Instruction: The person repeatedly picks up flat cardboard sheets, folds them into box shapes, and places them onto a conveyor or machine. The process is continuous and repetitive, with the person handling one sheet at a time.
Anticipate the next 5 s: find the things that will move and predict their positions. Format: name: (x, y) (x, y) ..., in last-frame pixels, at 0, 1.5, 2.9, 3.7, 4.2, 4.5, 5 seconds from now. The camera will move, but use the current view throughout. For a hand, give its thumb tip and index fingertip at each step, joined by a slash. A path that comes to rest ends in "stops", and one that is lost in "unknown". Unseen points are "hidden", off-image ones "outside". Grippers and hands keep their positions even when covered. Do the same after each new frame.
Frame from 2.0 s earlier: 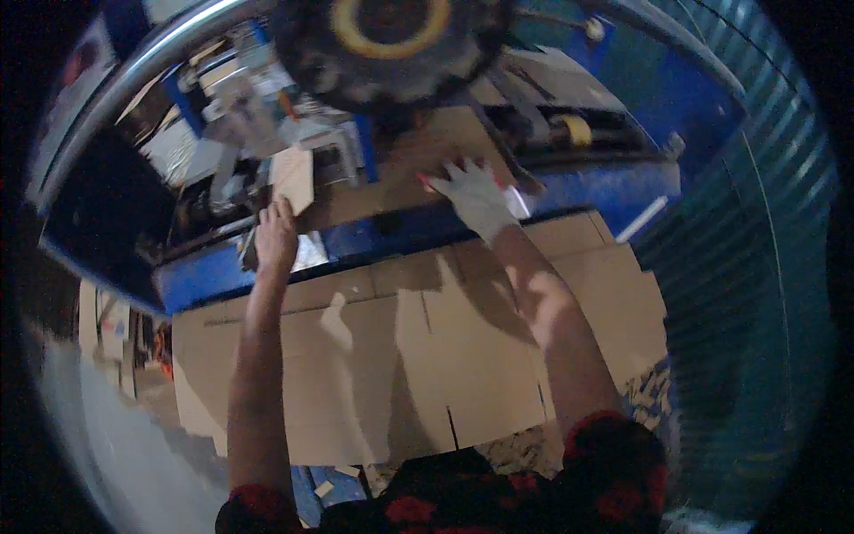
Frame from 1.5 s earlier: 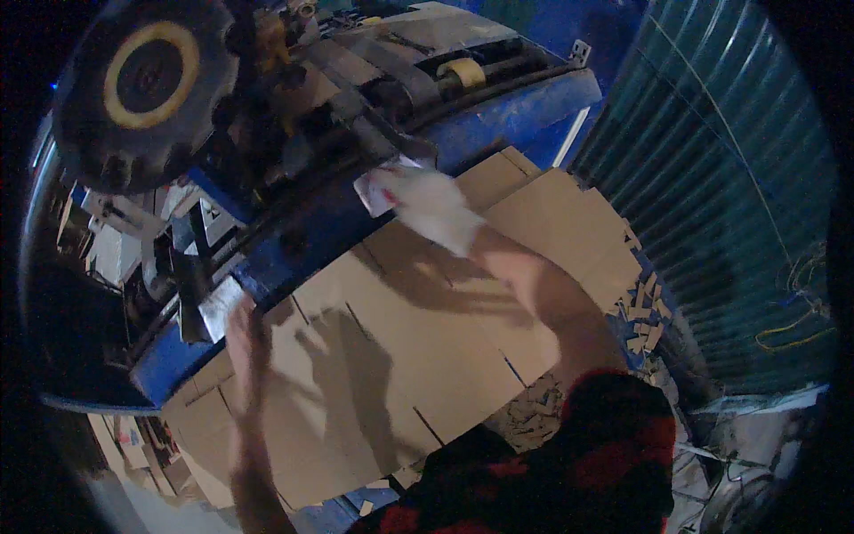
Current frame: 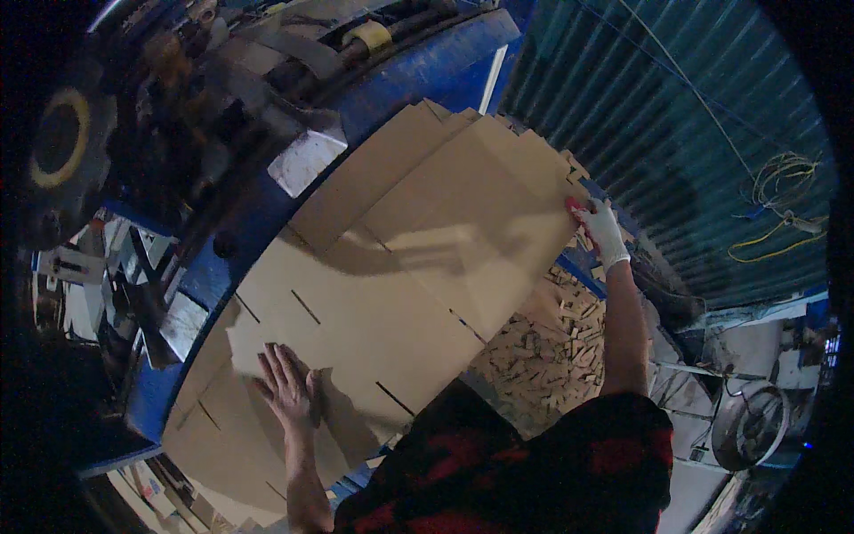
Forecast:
brown cardboard box blank: (380, 294) (264, 278) hidden hidden hidden hidden hidden
brown cardboard box blank: hidden (319, 392) (347, 308) (338, 331) (316, 347) (328, 364) (311, 361)
left hand: (310, 368)/(275, 345) (241, 405)/(201, 387) (237, 471)/(223, 481) (241, 477)/(240, 485) (241, 475)/(231, 501) (252, 513)/(247, 502) (285, 482)/(256, 477)
right hand: (574, 210)/(579, 203) (372, 259)/(342, 265) (566, 201)/(567, 191) (550, 215)/(558, 194) (461, 293)/(468, 255) (521, 265)/(513, 232) (461, 333)/(439, 328)

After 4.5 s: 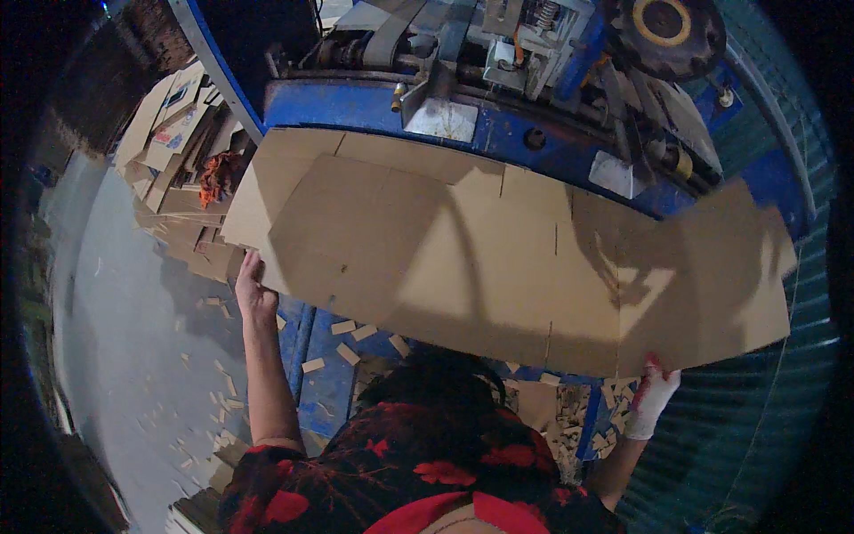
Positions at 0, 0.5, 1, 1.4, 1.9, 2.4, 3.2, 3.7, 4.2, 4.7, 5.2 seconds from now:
brown cardboard box blank: (494, 267) (479, 251) (530, 166) (571, 99) hidden hidden hidden hidden hidden hidden hidden
brown cardboard box blank: hidden (479, 249) (479, 249) (479, 249) (515, 267) (475, 266) (456, 244) (521, 187) (531, 109) hidden hidden
brown cardboard box blank: hidden hidden hidden hidden hidden hidden (288, 199) (288, 199) (288, 199) (474, 236) (489, 266)
left hand: (250, 251)/(255, 241) (342, 276)/(325, 242) (417, 169)/(438, 141) (450, 88)/(456, 70) (250, 209)/(238, 207) (255, 215)/(228, 207) (329, 280)/(325, 246) (413, 206)/(428, 160) (454, 94)/(454, 69) (266, 233)/(234, 229) (277, 251)/(251, 239)
right hand: (645, 357)/(657, 338) (574, 353)/(577, 334) (585, 237)/(584, 215) (593, 140)/(589, 121) (622, 326)/(659, 316) (680, 394)/(696, 390) (521, 343)/(518, 315) (582, 267)/(571, 244) (598, 146)/(587, 129) (611, 312)/(632, 289) (636, 374)/(643, 373)

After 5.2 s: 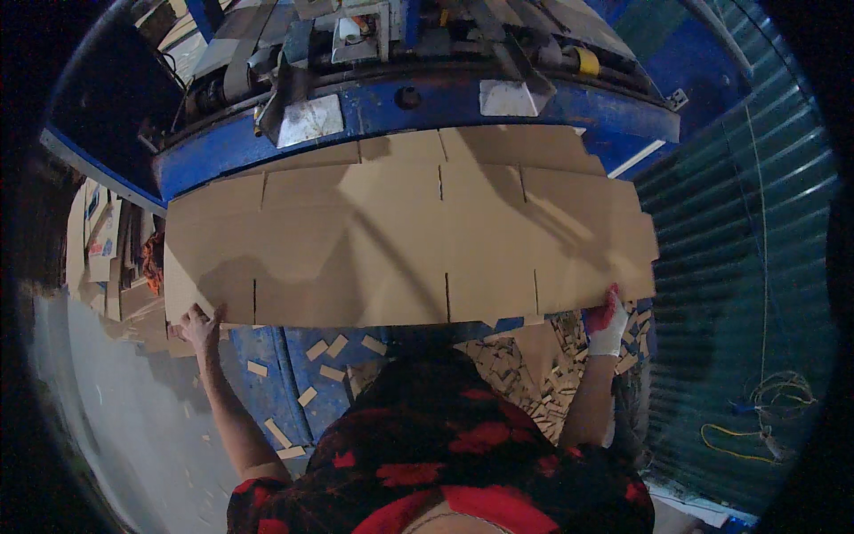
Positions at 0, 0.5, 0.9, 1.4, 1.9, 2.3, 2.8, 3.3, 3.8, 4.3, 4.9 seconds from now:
brown cardboard box blank: (407, 243) (402, 235) (411, 230) (393, 260) (379, 254) (371, 259) (410, 160) (393, 71) hidden hidden hidden
brown cardboard box blank: hidden hidden hidden hidden hidden (407, 254) (407, 254) (407, 254) (382, 250) (412, 224) (418, 201)
left hand: (223, 310)/(198, 308) (200, 306)/(183, 306) (204, 303)/(214, 285) (210, 340)/(204, 323) (190, 330)/(198, 314) (211, 337)/(203, 319) (296, 232)/(298, 182) (309, 101)/(308, 81) (223, 273)/(195, 272) (231, 290)/(218, 287) (308, 270)/(312, 227)
right hand: (613, 289)/(621, 283) (627, 263)/(666, 263) (604, 277)/(609, 273) (623, 264)/(681, 263) (647, 261)/(680, 267) (506, 325)/(491, 295) (512, 219)/(492, 197) (478, 89)/(457, 70) (620, 225)/(649, 212) (625, 266)/(641, 251) (502, 261)/(479, 242)

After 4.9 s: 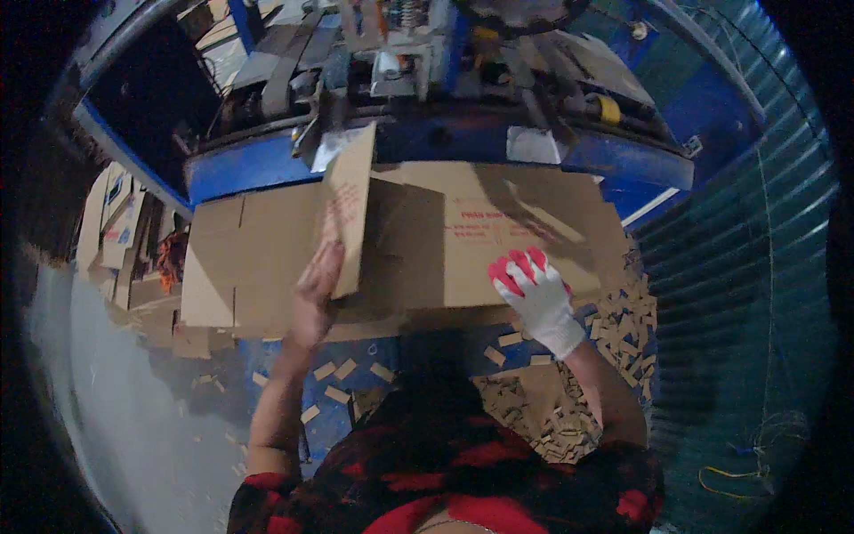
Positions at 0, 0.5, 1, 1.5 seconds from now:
brown cardboard box blank: (440, 238) (432, 134) hidden hidden
brown cardboard box blank: (260, 260) (260, 260) (260, 260) (382, 280)
left hand: (332, 293)/(342, 252) (349, 152)/(350, 124) (275, 227)/(253, 212) (233, 320)/(207, 324)
right hand: (517, 301)/(498, 282) (500, 167)/(476, 151) (576, 206)/(596, 178) (635, 331)/(628, 322)

